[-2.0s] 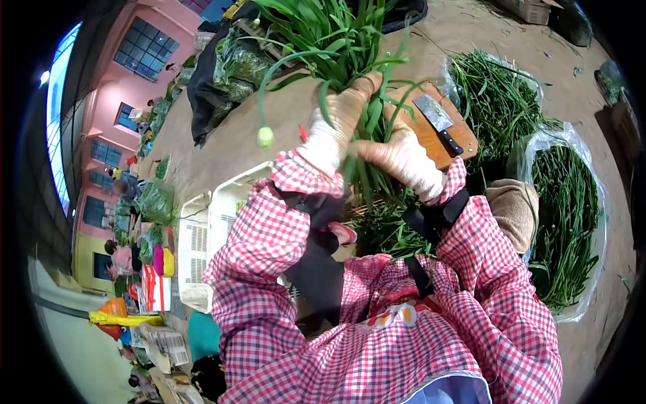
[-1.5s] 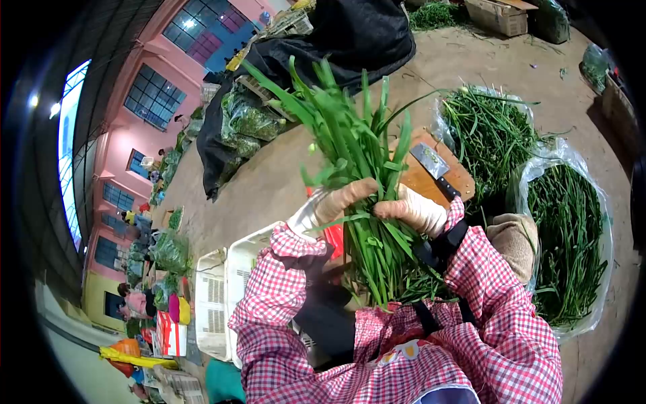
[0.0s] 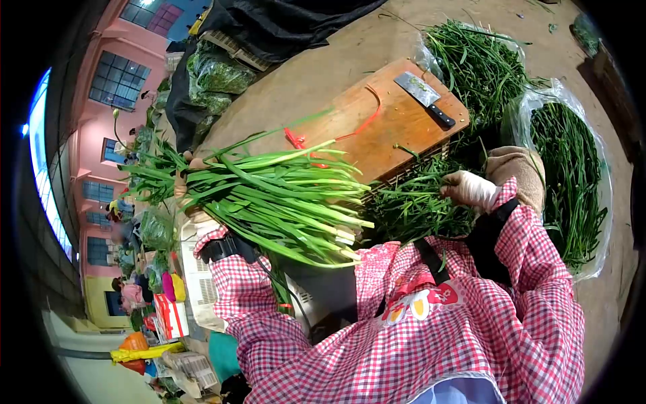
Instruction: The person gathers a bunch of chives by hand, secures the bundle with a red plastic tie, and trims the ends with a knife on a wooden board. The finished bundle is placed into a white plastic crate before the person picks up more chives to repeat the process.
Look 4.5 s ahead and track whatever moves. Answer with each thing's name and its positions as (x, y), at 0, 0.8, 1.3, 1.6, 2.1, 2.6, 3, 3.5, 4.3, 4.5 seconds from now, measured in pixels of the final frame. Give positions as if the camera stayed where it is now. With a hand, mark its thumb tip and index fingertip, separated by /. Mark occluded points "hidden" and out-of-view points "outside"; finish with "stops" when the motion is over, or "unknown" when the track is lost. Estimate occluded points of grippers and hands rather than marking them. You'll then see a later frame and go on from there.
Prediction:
bunch of green chives: (260, 197) (267, 199) (269, 197) (262, 194) (274, 179) (270, 178) (272, 177) (270, 169) stops
left hand: (180, 169)/(190, 151) (179, 175)/(188, 157) (177, 167)/(187, 158) (178, 178)/(188, 166) (190, 172)/(203, 162) (183, 176)/(192, 168) (188, 172)/(200, 159) (190, 175)/(200, 165) (204, 162)/(215, 158) (207, 160)/(217, 153)
right hand: (441, 194)/(443, 193) (372, 189)/(362, 164) (368, 189)/(367, 177) (418, 211)/(409, 203) (393, 187)/(389, 189) (372, 195)/(352, 195) (381, 176)/(372, 175) (380, 187)/(378, 174) (379, 191)/(369, 170) (349, 179)/(345, 163)

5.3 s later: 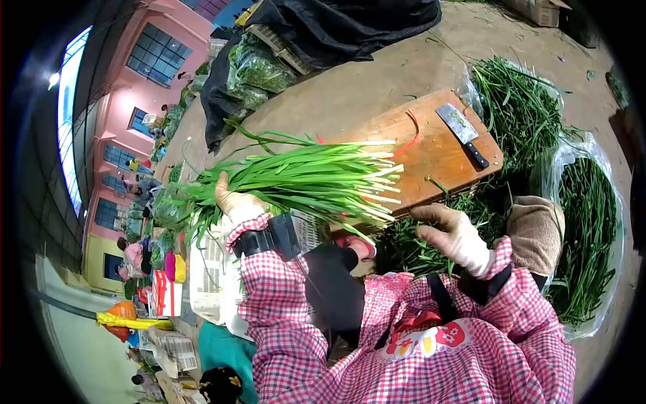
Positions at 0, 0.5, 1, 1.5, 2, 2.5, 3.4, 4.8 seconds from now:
bunch of green chives: (298, 180) (300, 173) (312, 168) (327, 166) (324, 174) (327, 188) (323, 192) (318, 226)
left hand: (222, 167)/(235, 164) (223, 171)/(238, 166) (237, 171)/(253, 163) (242, 160)/(256, 153) (239, 161)/(259, 148) (228, 158)/(244, 143) (257, 162)/(261, 159) (227, 190)/(232, 219)
right hand: (420, 234)/(415, 215) (421, 197)/(410, 194) (369, 207)/(361, 209) (390, 245)/(381, 230) (416, 234)/(409, 227) (449, 210)/(435, 197) (420, 227)/(424, 218) (470, 222)/(465, 201)

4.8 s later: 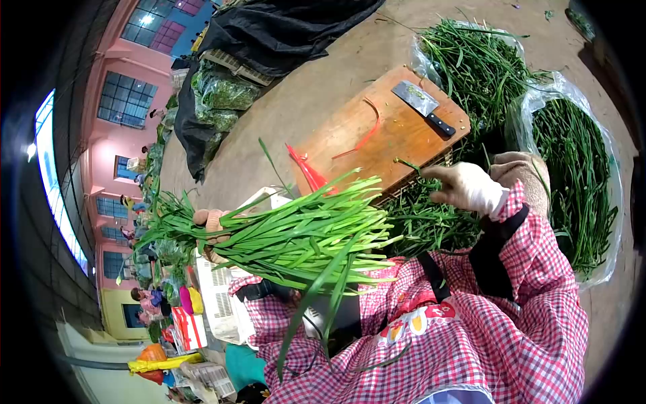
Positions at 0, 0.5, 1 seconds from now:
left hand: (197, 225)/(209, 248) (191, 228)/(203, 262) (201, 244)/(204, 235)
right hand: (437, 196)/(429, 177) (392, 197)/(391, 190) (374, 193)/(361, 166)

